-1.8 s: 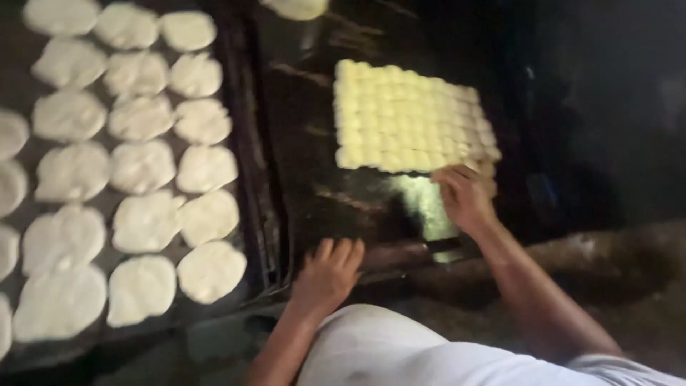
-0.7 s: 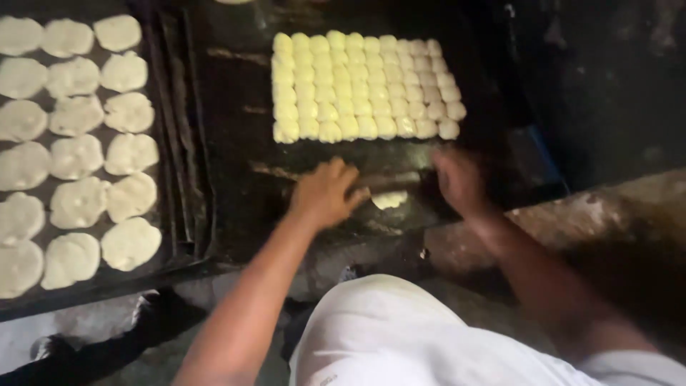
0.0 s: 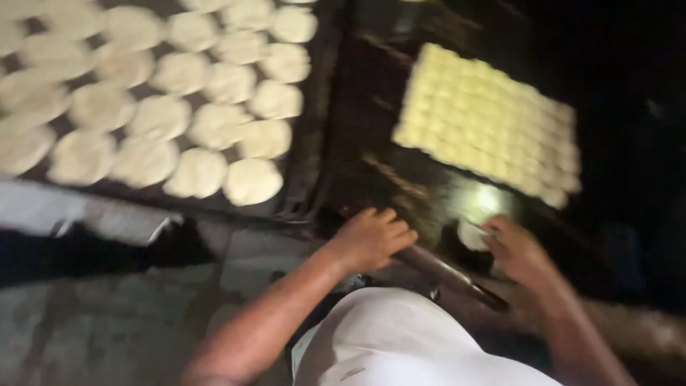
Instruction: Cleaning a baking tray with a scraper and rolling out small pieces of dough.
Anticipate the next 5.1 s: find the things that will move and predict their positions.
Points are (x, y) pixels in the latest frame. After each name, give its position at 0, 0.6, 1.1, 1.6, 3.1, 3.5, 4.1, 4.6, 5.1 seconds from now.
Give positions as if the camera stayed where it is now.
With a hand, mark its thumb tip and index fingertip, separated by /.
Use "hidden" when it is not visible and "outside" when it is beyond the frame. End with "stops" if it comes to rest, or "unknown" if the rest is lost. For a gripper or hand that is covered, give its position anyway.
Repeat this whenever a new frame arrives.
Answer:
dark wooden rolling pin: (427, 262) (401, 247) (401, 236) (405, 210) (439, 261) (425, 262) (413, 147) stops
metal scraper with blue handle: (620, 257) (620, 257) (620, 257) (620, 257) (620, 257) (620, 257) (620, 257) (610, 218) (260, 24)
small piece of dough: (473, 235) outside hidden hidden hidden hidden hidden hidden hidden
small piece of dough: hidden hidden (371, 50) (492, 201) (474, 228) (477, 212) (477, 212) (477, 212) hidden
left hand: (387, 261)/(410, 232) (386, 241)/(392, 228) (387, 253)/(394, 225) (390, 229)/(386, 197) (396, 260)/(415, 232) (396, 267)/(411, 241) (414, 220)/(410, 197) (330, 226)/(310, 197) (153, 160)/(110, 129)
right hand: (485, 238)/(486, 231) (199, 16)/outside (397, 77)/(383, 69) (484, 212)/(486, 190) (482, 221)/(490, 217) (489, 185)/(487, 180) (584, 213)/(620, 201) (555, 195)/(563, 185) (312, 38)/(321, 24)

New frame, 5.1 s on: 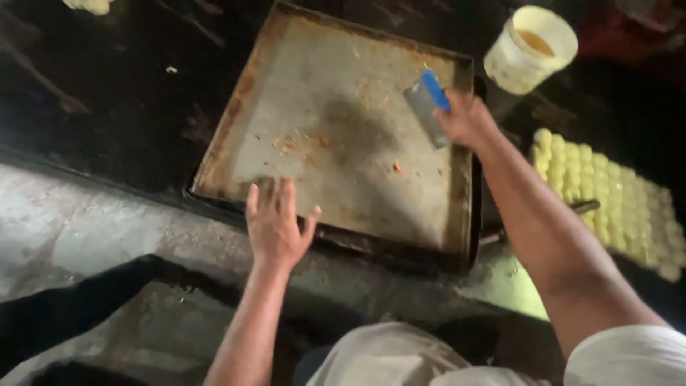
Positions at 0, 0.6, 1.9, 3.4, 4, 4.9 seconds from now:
metal scraper with blue handle: (428, 105) (364, 17) (284, 28) (451, 61) (471, 136) (480, 110)
left hand: (314, 207)/(285, 176) (308, 211)/(287, 176) (311, 205)/(279, 174) (332, 233)/(309, 178) (292, 215)/(266, 171) (280, 211)/(252, 165)
right hand: (438, 114)/(443, 103) (380, 36)/(386, 36) (298, 26)/(289, 28) (465, 80)/(465, 66) (485, 146)/(490, 140) (473, 113)/(479, 110)

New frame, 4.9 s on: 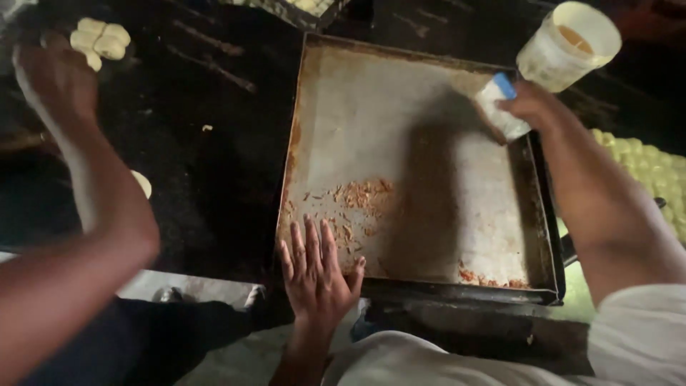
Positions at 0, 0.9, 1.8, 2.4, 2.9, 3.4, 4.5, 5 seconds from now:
metal scraper with blue handle: (501, 107) (341, 183) (404, 163) (442, 170) (424, 173) hidden (329, 177) (492, 69)
left hand: (359, 256)/(320, 218) (360, 247)/(308, 215) (363, 257)/(307, 226) (364, 247)/(313, 216) (364, 247)/(314, 216) (361, 231)/(319, 208) (357, 252)/(307, 218) (359, 248)/(325, 207)
right hand: (486, 108)/(489, 103) (344, 185)/(346, 178) (400, 175)/(400, 172) (437, 179)/(438, 175) (421, 178)/(423, 171) unknown

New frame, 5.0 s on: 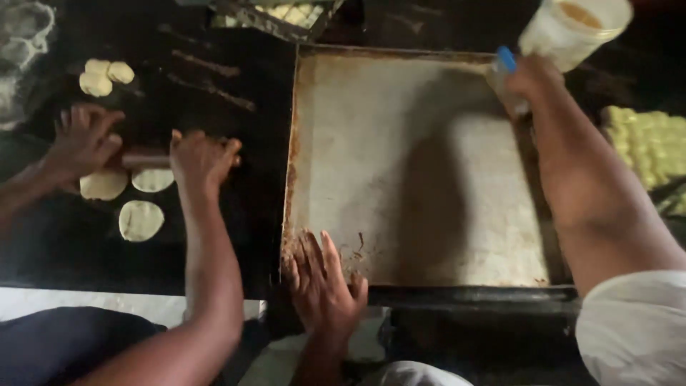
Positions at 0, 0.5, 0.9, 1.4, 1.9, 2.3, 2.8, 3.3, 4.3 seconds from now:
metal scraper with blue handle: (507, 78) (313, 47) (309, 210) (351, 118) (483, 104) (494, 81) (514, 241) (469, 281) (526, 281)
left hand: (356, 272)/(319, 230) (350, 268)/(329, 234) (362, 272)/(315, 246) (359, 263)/(322, 237) (355, 261)/(320, 228) (350, 255)/(321, 222) (354, 252)/(324, 220) (356, 258)/(325, 229) (359, 256)/(335, 233)
right hand: (510, 85)/(519, 76) (326, 60)/(337, 54) (332, 214)/(336, 213) (364, 109)/(353, 114) (493, 103)/(478, 90) (504, 91)/(511, 77) (524, 261)/(530, 257) (474, 306)/(464, 274) (539, 278)/(536, 274)

